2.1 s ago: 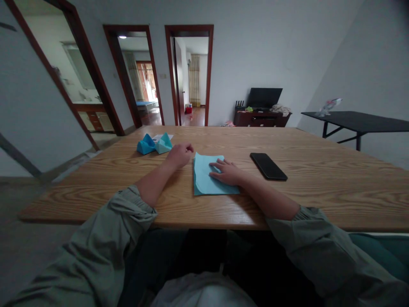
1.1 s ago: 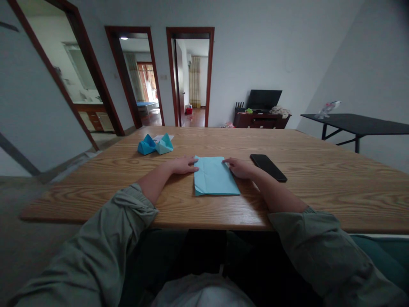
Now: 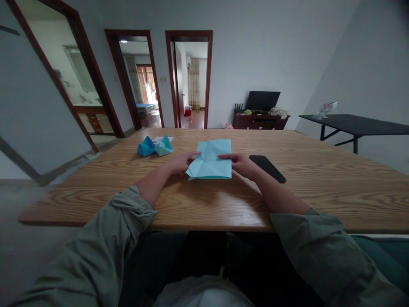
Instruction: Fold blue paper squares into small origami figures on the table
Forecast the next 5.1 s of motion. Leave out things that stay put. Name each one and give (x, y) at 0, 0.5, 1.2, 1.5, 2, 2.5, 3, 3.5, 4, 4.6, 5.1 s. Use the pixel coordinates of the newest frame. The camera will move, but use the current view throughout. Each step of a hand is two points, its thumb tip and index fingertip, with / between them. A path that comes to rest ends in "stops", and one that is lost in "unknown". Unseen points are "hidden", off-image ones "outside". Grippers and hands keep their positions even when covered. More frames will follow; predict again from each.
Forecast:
light blue paper sheet: (212, 160) (212, 155) (214, 160) (214, 158) (214, 148) (214, 163) (213, 166) (213, 171) (208, 175) (217, 173) (214, 173)
right hand: (222, 165)/(217, 158) (223, 164)/(218, 159) (222, 165)/(218, 160) (224, 163)/(220, 156) (227, 150)/(229, 158) (221, 160)/(219, 158) (225, 162)/(221, 158) (233, 155)/(224, 152) (208, 172)/(208, 162) (226, 164)/(224, 159) (231, 171)/(222, 164)

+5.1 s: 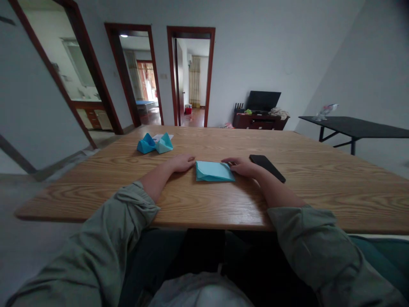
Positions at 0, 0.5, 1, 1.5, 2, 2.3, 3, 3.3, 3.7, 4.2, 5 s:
light blue paper sheet: (214, 171) (226, 173) (227, 176) (217, 158) (218, 163) (220, 171) (215, 167) (212, 169) (215, 169) (213, 168) (211, 167)
left hand: (197, 164)/(197, 159) (207, 166)/(210, 161) (211, 183)/(220, 167) (206, 159)/(202, 163) (210, 171)/(209, 151) (205, 148)/(207, 142) (204, 152)/(199, 141) (196, 162)/(191, 149) (201, 167)/(193, 151) (201, 164)/(194, 144) (195, 162)/(190, 152)
right hand: (231, 169)/(222, 162) (228, 166)/(222, 161) (229, 158)/(226, 157) (236, 149)/(231, 152) (230, 155)/(226, 152) (230, 159)/(221, 154) (225, 155)/(216, 151) (227, 162)/(236, 147) (224, 167)/(238, 152) (224, 166)/(232, 145) (225, 162)/(225, 161)

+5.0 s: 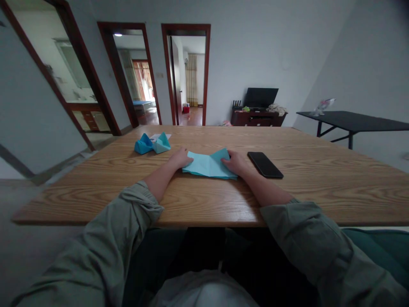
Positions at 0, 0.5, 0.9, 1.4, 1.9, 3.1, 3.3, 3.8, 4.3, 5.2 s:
left hand: (192, 161)/(188, 151) (198, 159)/(196, 155) unknown
right hand: (223, 160)/(223, 159) (224, 158)/(224, 159) (222, 158)/(220, 149) (211, 167)/(211, 163) (230, 152)/(231, 144) (219, 171)/(211, 166) (218, 171)/(210, 167) (222, 180)/(213, 170) (221, 167)/(219, 167) (219, 169)/(219, 162)

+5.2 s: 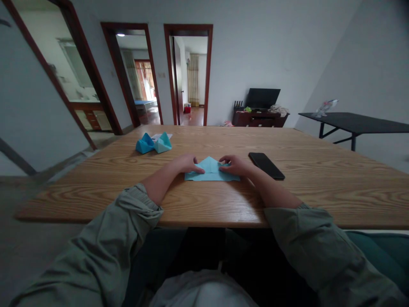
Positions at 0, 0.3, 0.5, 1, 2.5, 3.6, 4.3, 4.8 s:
left hand: (204, 173)/(197, 166) (205, 176)/(195, 172) (204, 176)/(196, 169) (205, 175)/(200, 163) (188, 164)/(193, 163) (192, 163)/(192, 163) (197, 166)/(190, 168) (207, 172)/(195, 163)
right hand: (220, 169)/(220, 163) (218, 173)/(219, 161) (218, 173)/(218, 161) (218, 174)/(218, 160) (231, 169)/(223, 166) (227, 166)/(226, 167) (227, 166)/(230, 169) (223, 171)/(229, 168)

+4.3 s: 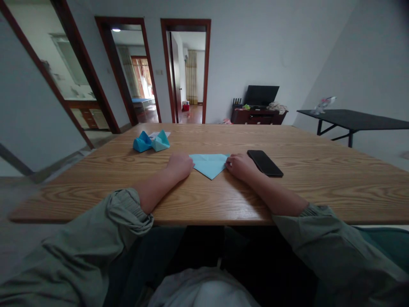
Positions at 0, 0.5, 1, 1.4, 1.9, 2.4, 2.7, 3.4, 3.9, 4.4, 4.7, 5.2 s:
light blue paper sheet: (210, 165) (210, 162) (209, 162) (210, 162) (210, 163) (210, 164) (210, 163) (211, 161) (211, 161) (210, 157) stops
left hand: (195, 165)/(188, 166) (205, 170)/(194, 161) (201, 170)/(195, 159) (201, 171)/(194, 161) (200, 172)/(198, 158) (201, 171)/(199, 157) (201, 170)/(199, 159) (200, 165)/(198, 159) (198, 158)/(192, 157) (188, 160)/(192, 159) (189, 162)/(192, 159) (191, 163)/(192, 162)
right hand: (226, 164)/(229, 166) (221, 169)/(227, 166) (220, 173)/(222, 163) (215, 175)/(223, 161) (215, 177)/(222, 161) (216, 177)/(217, 157) (219, 175)/(217, 156) (220, 174)/(218, 156) (224, 166)/(226, 157) (231, 163)/(227, 162) stops

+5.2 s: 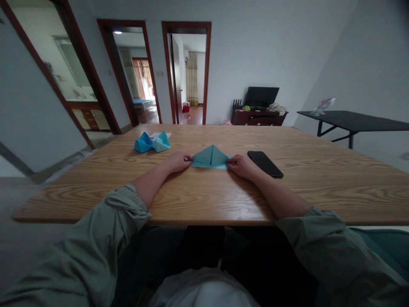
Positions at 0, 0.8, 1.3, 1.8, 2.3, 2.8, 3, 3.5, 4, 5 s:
light blue paper sheet: (210, 158) (209, 159) (211, 162) (211, 166) (212, 169) (213, 174) (214, 173) (212, 175) (210, 163) (213, 164)
left hand: (191, 163)/(193, 162) (191, 162)/(195, 162) (192, 164)/(192, 162) (196, 169)/(193, 166) (197, 171)/(196, 157) (198, 171)/(199, 167) (199, 171)/(198, 170) (196, 171)/(193, 166) (195, 152)/(191, 152) (193, 169)/(194, 162)
right hand: (229, 165)/(226, 164) (229, 166)/(221, 163) (226, 165)/(230, 164) (224, 172)/(225, 167) (223, 171)/(225, 156) (223, 170)/(224, 167) (223, 171)/(224, 169) (224, 171)/(226, 165) (231, 164)/(231, 164) (234, 168)/(234, 163)

